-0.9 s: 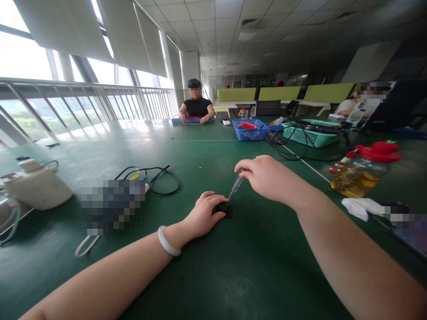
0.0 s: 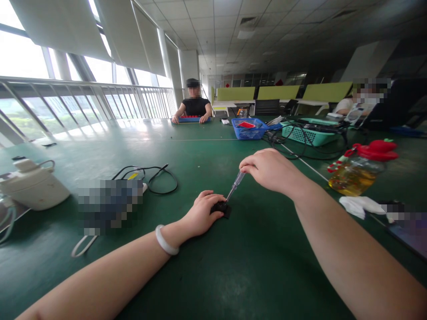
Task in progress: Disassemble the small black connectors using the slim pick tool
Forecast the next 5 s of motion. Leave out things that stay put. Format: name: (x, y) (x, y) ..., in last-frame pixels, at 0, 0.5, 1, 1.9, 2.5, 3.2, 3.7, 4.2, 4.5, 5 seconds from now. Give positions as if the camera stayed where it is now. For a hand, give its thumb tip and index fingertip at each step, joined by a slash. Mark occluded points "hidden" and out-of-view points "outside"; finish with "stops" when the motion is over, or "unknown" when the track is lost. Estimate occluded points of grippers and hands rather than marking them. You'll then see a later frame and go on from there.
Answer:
slim clear-handled pick tool: (236, 184) (236, 183) (231, 185) (229, 181) (228, 182) (230, 181) (231, 182) (231, 182) (233, 183) (235, 184)
left hand: (226, 221)/(232, 208) (227, 222)/(232, 208) (229, 225)/(230, 212) stops
right hand: (247, 171)/(245, 177) (250, 171)/(246, 177) (241, 174)/(235, 176) (236, 176)/(233, 163) (233, 174)/(228, 170) (233, 174)/(233, 169) (234, 176)/(232, 170) (234, 178)/(231, 175) (238, 177)/(236, 174) (242, 177)/(241, 173)

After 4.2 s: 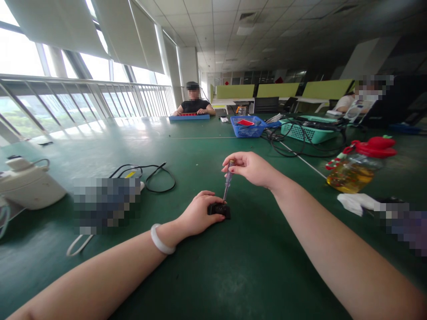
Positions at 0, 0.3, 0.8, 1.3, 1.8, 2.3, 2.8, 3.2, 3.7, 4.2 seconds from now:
slim clear-handled pick tool: (228, 180) (230, 180) (232, 182) (229, 181) (229, 180) (231, 180) (230, 180) (226, 183) (224, 191) (222, 194)
right hand: (232, 176)/(228, 172) (235, 175)/(233, 171) (239, 175)/(238, 171) (233, 177)/(232, 173) (232, 175)/(231, 172) (235, 174)/(234, 171) (233, 175)/(233, 171) (226, 180)/(232, 177) (222, 191)/(231, 186) (220, 200)/(229, 194)

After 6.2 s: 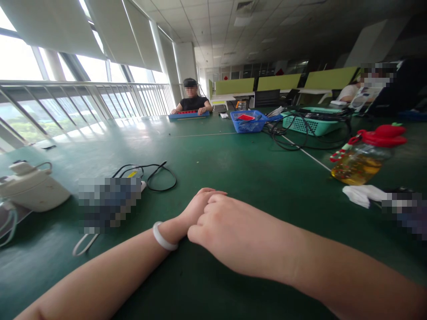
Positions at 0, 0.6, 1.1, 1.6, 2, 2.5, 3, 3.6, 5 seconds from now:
slim clear-handled pick tool: hidden (218, 221) (223, 216) (229, 210) (235, 204) (239, 190) (238, 190) (238, 184) (239, 182)
right hand: (211, 245)/(209, 252) (202, 276)/(207, 279) (212, 254)/(210, 262) (248, 217)/(234, 224) (246, 220)/(234, 226) (250, 201)/(242, 204) (247, 212)/(236, 208) (246, 190)/(239, 191) (245, 179)/(243, 180)

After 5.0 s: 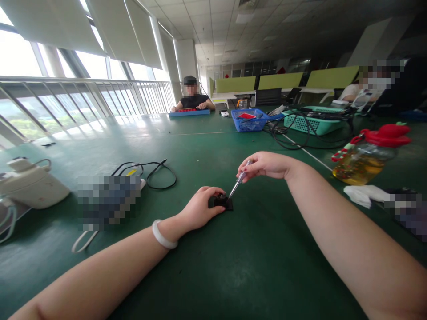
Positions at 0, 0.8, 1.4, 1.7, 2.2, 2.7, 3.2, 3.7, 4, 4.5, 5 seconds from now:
right hand: (245, 178)/(243, 179) (237, 173)/(238, 174) (231, 174)/(234, 186) (230, 179)/(234, 184) (232, 175)/(237, 177) (240, 166)/(242, 177) (244, 165)/(244, 175) (243, 166)/(244, 175) (242, 167)/(243, 176) stops

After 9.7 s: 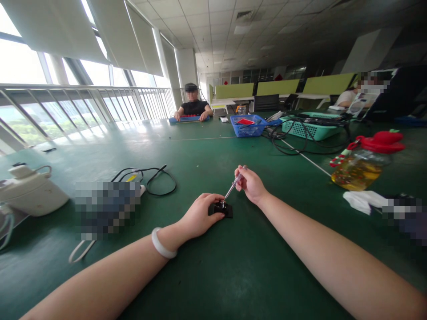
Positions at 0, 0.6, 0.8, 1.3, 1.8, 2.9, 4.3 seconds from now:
right hand: (243, 172)/(243, 182) (239, 175)/(239, 185) (234, 178)/(239, 184) (236, 178)/(241, 185) (234, 179)/(239, 187) stops

